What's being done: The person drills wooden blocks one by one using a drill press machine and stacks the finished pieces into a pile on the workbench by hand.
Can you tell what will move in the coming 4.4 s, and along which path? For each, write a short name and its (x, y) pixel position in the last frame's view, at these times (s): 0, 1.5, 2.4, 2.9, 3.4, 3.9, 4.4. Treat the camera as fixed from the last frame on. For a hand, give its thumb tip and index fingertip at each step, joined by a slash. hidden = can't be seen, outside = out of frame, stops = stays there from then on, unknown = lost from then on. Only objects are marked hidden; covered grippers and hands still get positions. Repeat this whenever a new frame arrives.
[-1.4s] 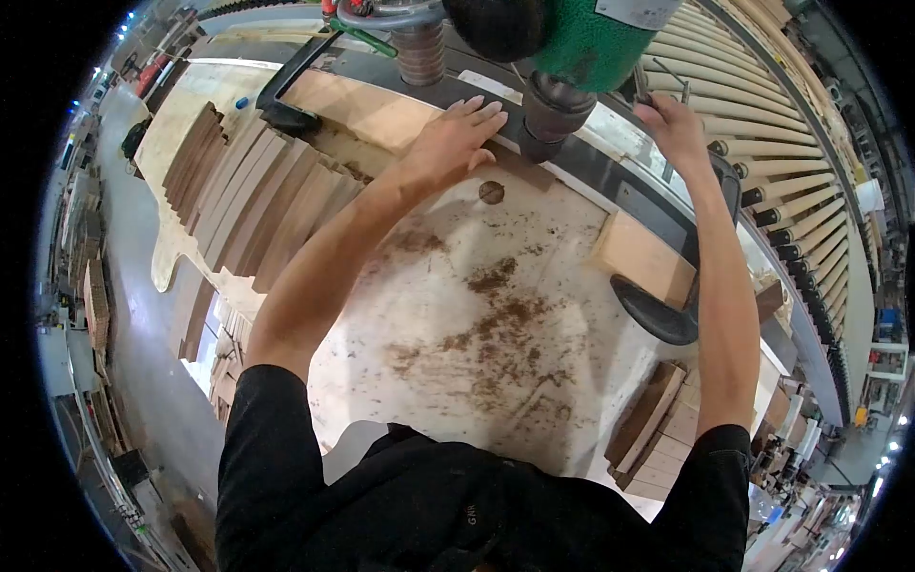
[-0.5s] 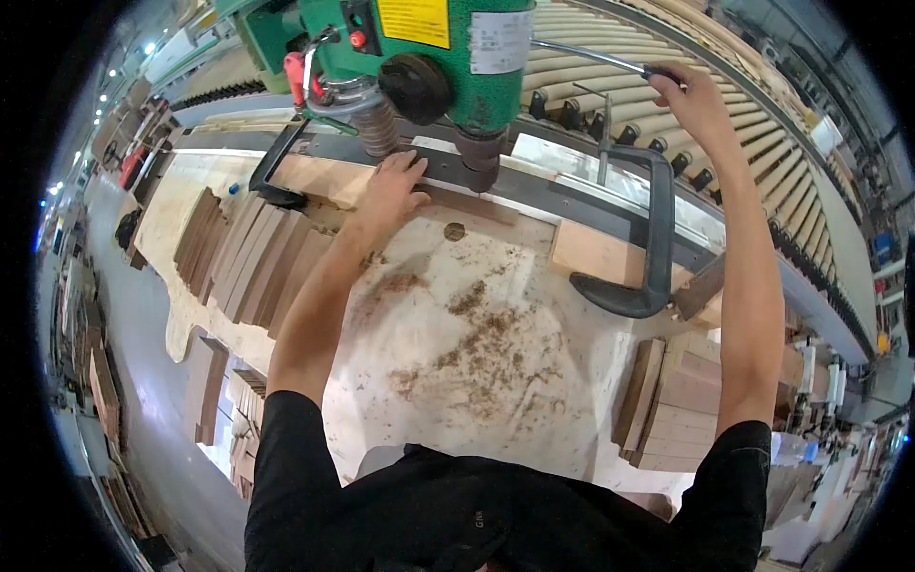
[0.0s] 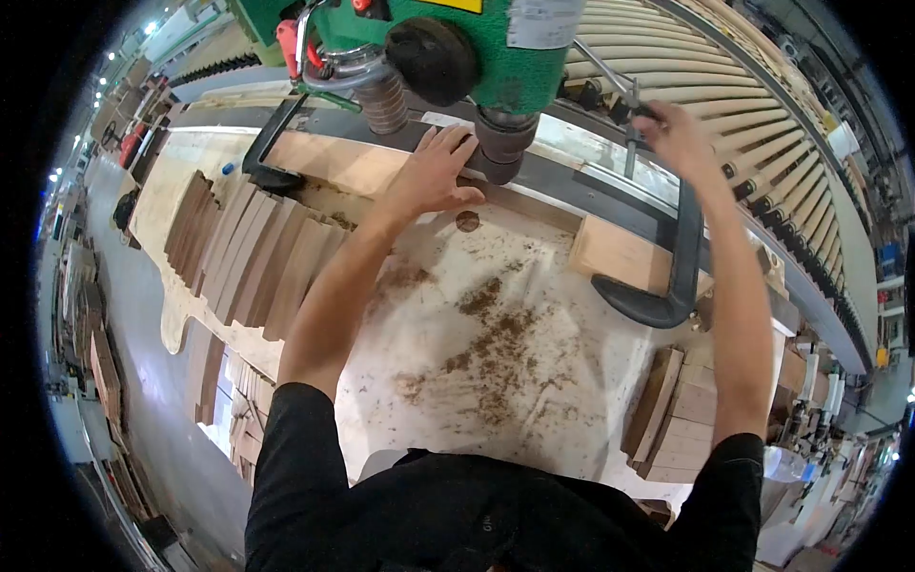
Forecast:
drill press feed lever with black grip: (622, 89) (723, 32) outside stops
brown wooden block: (520, 209) (508, 247) (738, 396) stops
left hand: (478, 196)/(474, 138) (445, 264)/(445, 251) (710, 397)/(725, 382) (703, 390)/(699, 382) (683, 390)/(672, 376) (269, 289)/(252, 277) (260, 290)/(248, 276)
right hand: (636, 117)/(644, 107) outside (752, 415)/(759, 402) (750, 406)/(757, 396) (760, 409)/(769, 396) (807, 365)/(811, 341) (768, 254)/(762, 218)

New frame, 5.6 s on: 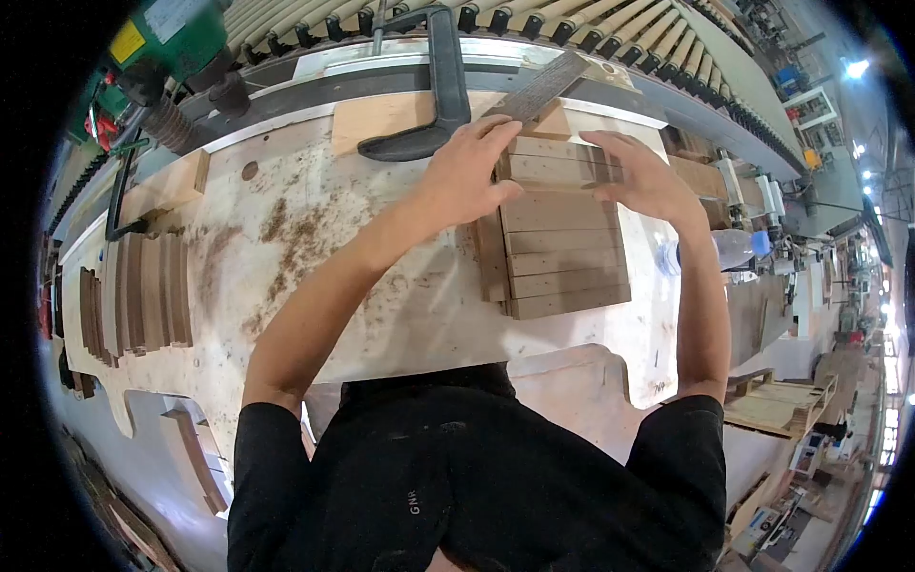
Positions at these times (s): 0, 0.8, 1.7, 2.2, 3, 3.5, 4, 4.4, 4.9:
brown wooden block: (560, 243) (561, 210) (569, 198) (578, 199) (566, 180) (584, 197) (581, 244) stops
brown wooden block: (563, 263) (561, 231) (570, 219) (582, 214) stops
left hand: (514, 188)/(515, 127) (510, 250)/(520, 194) (507, 235)/(493, 209) (518, 200)/(516, 140) (522, 186)/(536, 164) (532, 226)/(541, 181) (514, 259)/(526, 230) (517, 256)/(524, 234) (523, 238)/(514, 243)
right hand: (605, 195)/(586, 133) (604, 247)/(591, 196) (617, 233)/(630, 198) (626, 206)/(638, 153) (611, 194)/(596, 165) (633, 215)/(630, 188) (629, 249)/(638, 229) (627, 256)/(635, 234) (630, 237)/(633, 227)

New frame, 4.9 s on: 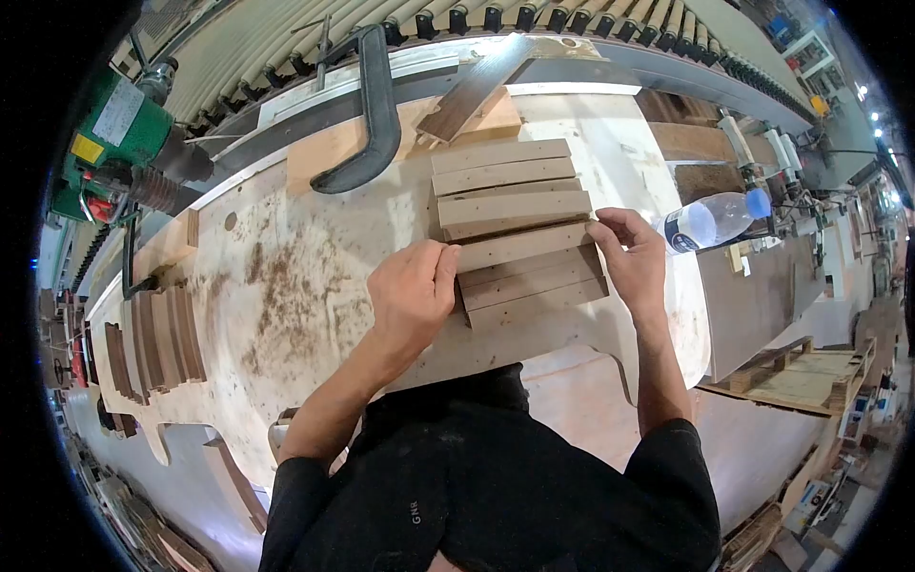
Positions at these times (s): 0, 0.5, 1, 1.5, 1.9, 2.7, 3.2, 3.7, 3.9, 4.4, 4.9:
brown wooden block: (515, 209) (520, 210) (523, 236) (523, 236) (523, 236) (523, 236) (523, 236) (523, 236) (523, 236) hidden hidden
left hand: (453, 251)/(445, 258) (448, 233)/(445, 201) (460, 295)/(462, 266) (462, 258)/(416, 199) (476, 244)/(427, 190) (443, 200)/(422, 171) (391, 228)/(400, 206) (428, 240)/(409, 213) (425, 240)/(406, 213) (406, 289)/(392, 249) (168, 344)/(157, 337)
right hand: (594, 225)/(598, 213) (591, 215)/(589, 184) (601, 261)/(598, 232) (618, 219)/(603, 176) (609, 200)/(574, 172) (647, 144)/(573, 141) (619, 158)/(569, 152) (616, 159)/(569, 160) (629, 156)/(577, 158) (649, 138)/(616, 136) (249, 69)/(280, 20)

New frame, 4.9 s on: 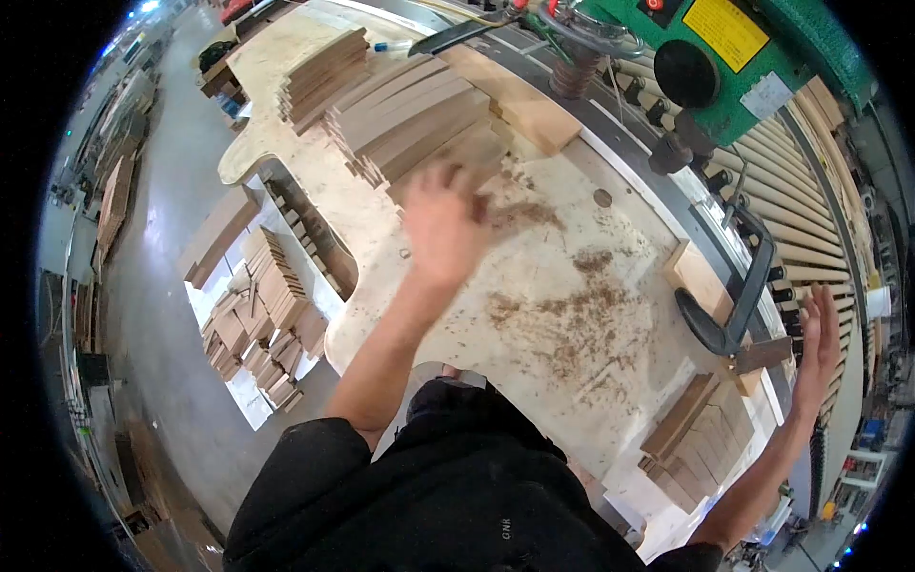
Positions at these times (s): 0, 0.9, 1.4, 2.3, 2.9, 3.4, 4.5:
brown wooden block: hidden (405, 71) (393, 69) (395, 74) (584, 185) (613, 165) (617, 176)
left hand: (491, 202)/(489, 178) (406, 126)/(404, 111) (416, 116)/(398, 94) (393, 73)/(387, 70) (576, 197)/(580, 180) (616, 175)/(625, 166) (607, 175)/(619, 145)

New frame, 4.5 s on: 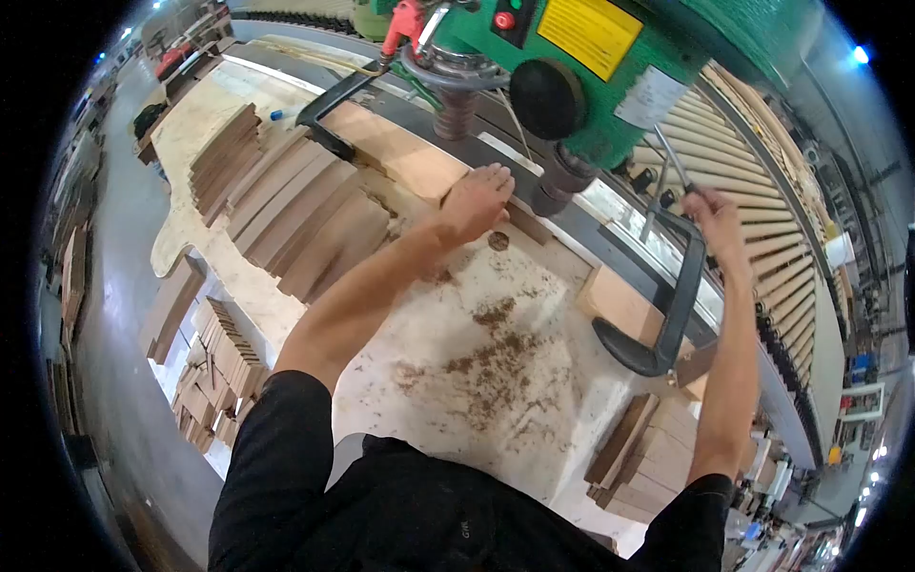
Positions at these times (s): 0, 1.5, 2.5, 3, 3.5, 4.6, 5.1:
drill press feed lever with black grip: (678, 169) (607, 164) (714, 147) (640, 162) (599, 158) hidden hidden
brown wooden block: (512, 213) (513, 214) (539, 232) (554, 243) (553, 244) (624, 428) (648, 513)
left hand: (502, 213)/(510, 180) (502, 214)/(512, 180) (525, 232)/(507, 204) (529, 232)/(519, 213) (523, 235)/(519, 222) (570, 425)/(587, 411) (621, 506)/(644, 497)
right hand: (690, 195)/(689, 194) (592, 165)/(605, 160) (736, 172)/(735, 165) (640, 190)/(648, 187) (589, 166)/(600, 162) (770, 396)/(771, 361) (661, 531)/(682, 517)

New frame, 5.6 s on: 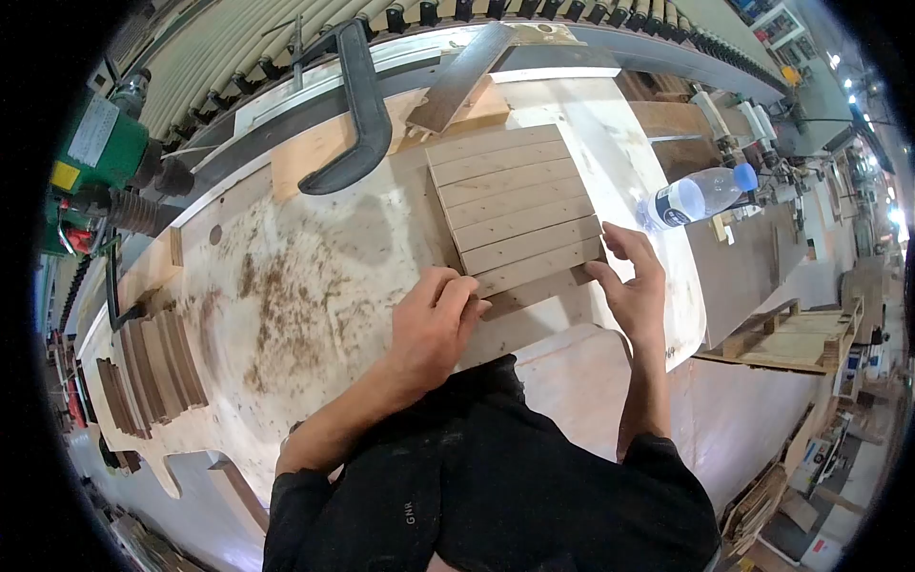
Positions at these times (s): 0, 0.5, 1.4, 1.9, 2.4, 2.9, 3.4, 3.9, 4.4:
brown wooden block: hidden hidden (118, 380) (113, 373) (103, 347) (215, 210) stops
left hand: (480, 304)/(474, 288) (500, 310)/(486, 296) (136, 387)/(130, 385) (133, 387)/(121, 387) (116, 359)/(107, 359) (202, 228)/(196, 208) (217, 226)/(214, 204) (273, 189)/(293, 169) (271, 203)/(290, 188)
right hand: (592, 263)/(605, 226) (601, 262)/(611, 230) (521, 98)/(523, 62) (462, 66)/(467, 29) (370, 47)/(378, 16) (187, 15)/(202, 14) unknown

